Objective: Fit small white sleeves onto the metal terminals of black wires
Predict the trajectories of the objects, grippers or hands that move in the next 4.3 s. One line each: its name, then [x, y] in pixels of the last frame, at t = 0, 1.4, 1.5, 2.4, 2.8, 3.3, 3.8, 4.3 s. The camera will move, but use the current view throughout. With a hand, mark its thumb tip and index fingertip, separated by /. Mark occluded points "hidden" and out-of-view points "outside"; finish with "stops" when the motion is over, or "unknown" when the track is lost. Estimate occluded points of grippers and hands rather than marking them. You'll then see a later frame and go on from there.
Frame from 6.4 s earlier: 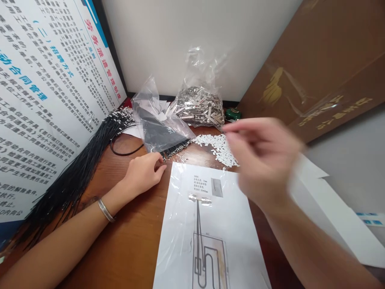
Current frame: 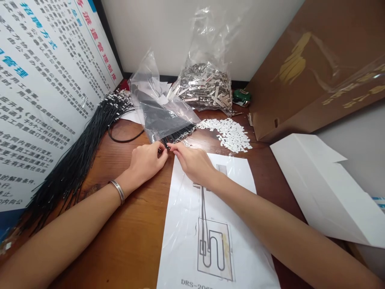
left hand: [164, 151]/[161, 152] [161, 148]/[162, 147] [162, 150]/[164, 149] [163, 146]/[163, 143] [162, 146]/[165, 144] [164, 148]/[167, 147] [162, 149]/[166, 147] [160, 144]/[162, 143]
right hand: [176, 151]/[169, 147] [178, 150]/[172, 149] [178, 151]/[169, 151] [180, 153]/[166, 147] [186, 150]/[176, 142] [185, 151]/[175, 142] [191, 136]/[184, 136] [175, 137]/[171, 138]

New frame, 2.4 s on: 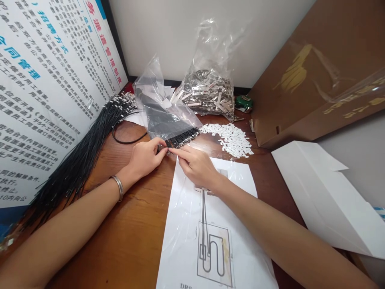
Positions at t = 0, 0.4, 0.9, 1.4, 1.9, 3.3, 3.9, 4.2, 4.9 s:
black wire with metal terminal: hidden hidden hidden hidden hidden hidden [162, 202] [162, 201] [154, 202]
right hand: [183, 156]/[169, 149] [188, 153]/[179, 145] [187, 155]/[178, 146] [194, 140]/[187, 140] [178, 140]/[174, 141] [176, 135]/[170, 136] [182, 147]/[185, 147] [181, 150]/[178, 147] [180, 151]/[179, 151]

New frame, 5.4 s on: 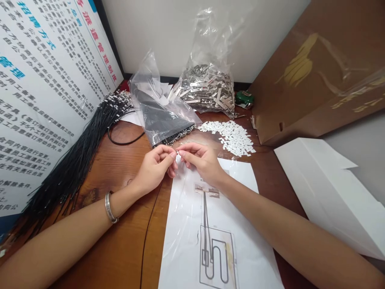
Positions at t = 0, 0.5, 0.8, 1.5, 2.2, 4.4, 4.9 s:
black wire with metal terminal: [153, 207] [153, 208] [155, 210] [155, 202] [161, 201] [171, 205] [172, 205]
left hand: [179, 152]/[174, 156] [181, 154]/[176, 158] [183, 151]/[177, 157] [184, 155]/[177, 160] [182, 153]/[182, 160] [180, 150]/[177, 152] [182, 150]/[178, 154]

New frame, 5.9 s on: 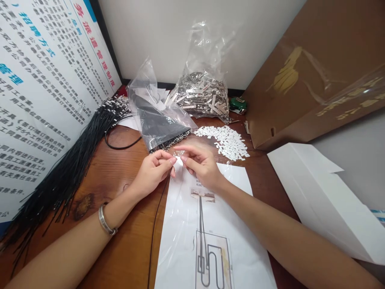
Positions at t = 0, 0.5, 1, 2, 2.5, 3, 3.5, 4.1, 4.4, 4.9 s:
right hand: [180, 158]/[173, 151] [179, 160]/[174, 157] [176, 156]/[179, 156] [176, 157]/[177, 157] [176, 158]/[175, 157] [175, 158]/[174, 158] [177, 156]/[172, 155] [177, 157]/[178, 159] stops

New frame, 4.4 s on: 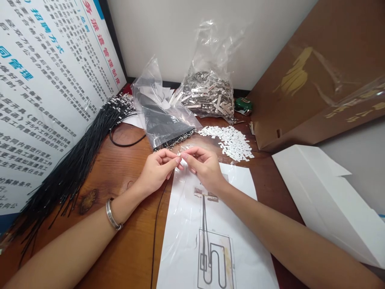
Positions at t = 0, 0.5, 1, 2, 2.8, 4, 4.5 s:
black wire with metal terminal: [159, 207] [159, 208] [161, 208] [159, 210] [158, 212] [154, 215] [146, 214]
left hand: [185, 157]/[179, 162] [184, 157]/[178, 163] [183, 157]/[177, 163] [184, 156]/[179, 160] [187, 163]/[183, 166] [185, 163]/[181, 167] [182, 167]/[179, 169]
right hand: [182, 154]/[183, 157] [182, 154]/[183, 157] [182, 155]/[182, 158] [182, 156]/[185, 158] [185, 159]/[190, 161] [184, 161]/[190, 163] [184, 163]/[189, 164]

